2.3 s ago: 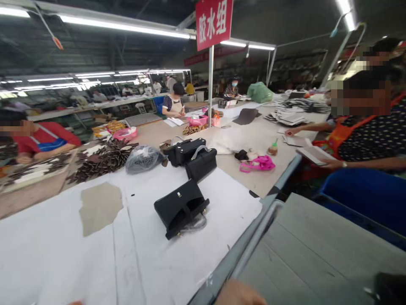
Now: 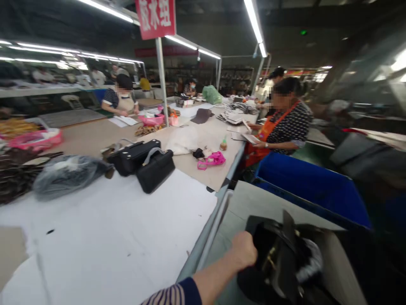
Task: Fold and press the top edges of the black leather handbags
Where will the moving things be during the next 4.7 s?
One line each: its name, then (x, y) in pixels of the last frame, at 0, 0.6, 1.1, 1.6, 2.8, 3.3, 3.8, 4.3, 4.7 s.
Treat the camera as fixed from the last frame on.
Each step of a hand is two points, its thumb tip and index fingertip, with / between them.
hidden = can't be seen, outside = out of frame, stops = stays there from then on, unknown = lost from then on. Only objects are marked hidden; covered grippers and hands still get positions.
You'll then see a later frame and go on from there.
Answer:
black handbag with open flap: (282, 258) hidden hidden hidden (269, 245) stops
black handbag with wrapped handle: (156, 171) (156, 171) (156, 171) (158, 170) hidden hidden (227, 249) (212, 247) (212, 247)
black handbag with metal feet: (136, 157) (136, 157) (136, 157) (139, 154) hidden hidden (178, 266) outside outside

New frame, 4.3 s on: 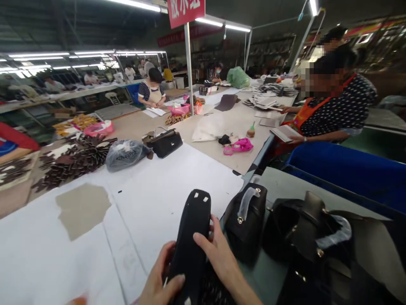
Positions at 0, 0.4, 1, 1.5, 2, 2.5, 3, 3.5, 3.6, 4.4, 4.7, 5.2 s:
black handbag with metal feet: (190, 247) (184, 259) (177, 255) (185, 251) (187, 248) (188, 248) (189, 246) (189, 245) (190, 246) (194, 249) stops
left hand: (183, 274)/(177, 244) outside/(172, 268) (174, 220)/(179, 209) (186, 227)/(189, 208) (187, 224)/(192, 209) (188, 221)/(190, 212) (189, 217)/(191, 214) (188, 220)/(189, 220) (189, 220)/(188, 219) (195, 215)/(200, 217) (196, 215)/(202, 217) (201, 214)/(204, 220)
right hand: (198, 234)/(207, 215) (186, 225)/(195, 204) (183, 208)/(179, 209) (189, 211)/(191, 215) (193, 212)/(193, 213) (194, 210)/(195, 212) (196, 209)/(197, 211) (196, 211)/(199, 213) (198, 211)/(200, 213) (201, 213)/(204, 216) (207, 214)/(207, 217) (208, 213)/(207, 217)

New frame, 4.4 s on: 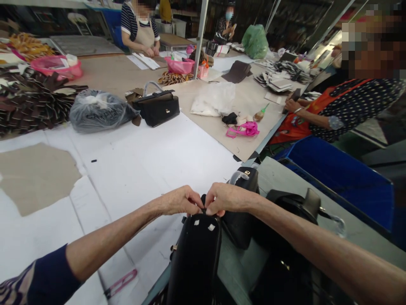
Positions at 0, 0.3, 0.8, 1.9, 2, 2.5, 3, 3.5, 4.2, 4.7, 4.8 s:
left hand: (199, 214)/(205, 215) (201, 214)/(207, 215) (208, 214)/(209, 220) (211, 216)/(213, 220) (212, 218)/(214, 221) (211, 214)/(211, 218) (200, 209)/(197, 216) (202, 213)/(202, 218) (200, 216)/(200, 216) (200, 215)/(208, 217) (203, 214)/(208, 213)
right hand: (209, 214)/(211, 217) (217, 216)/(216, 218) (218, 216)/(215, 218) (228, 220)/(229, 230) (229, 223)/(230, 232) (216, 213)/(211, 217) (211, 214)/(208, 221) (208, 214)/(207, 222) (208, 212)/(202, 218) stops

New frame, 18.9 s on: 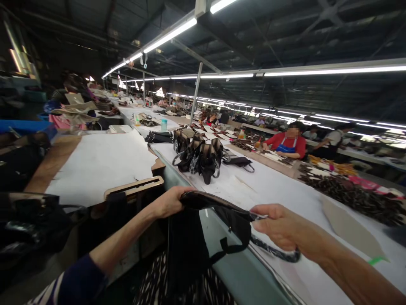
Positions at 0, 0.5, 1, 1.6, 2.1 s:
flat black leather bag with loop handles: (211, 230) (212, 250) (198, 251) (196, 246) (203, 245)
left hand: (186, 209)/(202, 199) (181, 227)/(195, 230) (173, 223)/(187, 226) (182, 228)/(190, 219) (195, 222)/(194, 223)
right hand: (255, 224)/(247, 222) (245, 255)/(245, 253) (217, 251)/(217, 251) (213, 248)/(223, 249) (221, 246)/(232, 246)

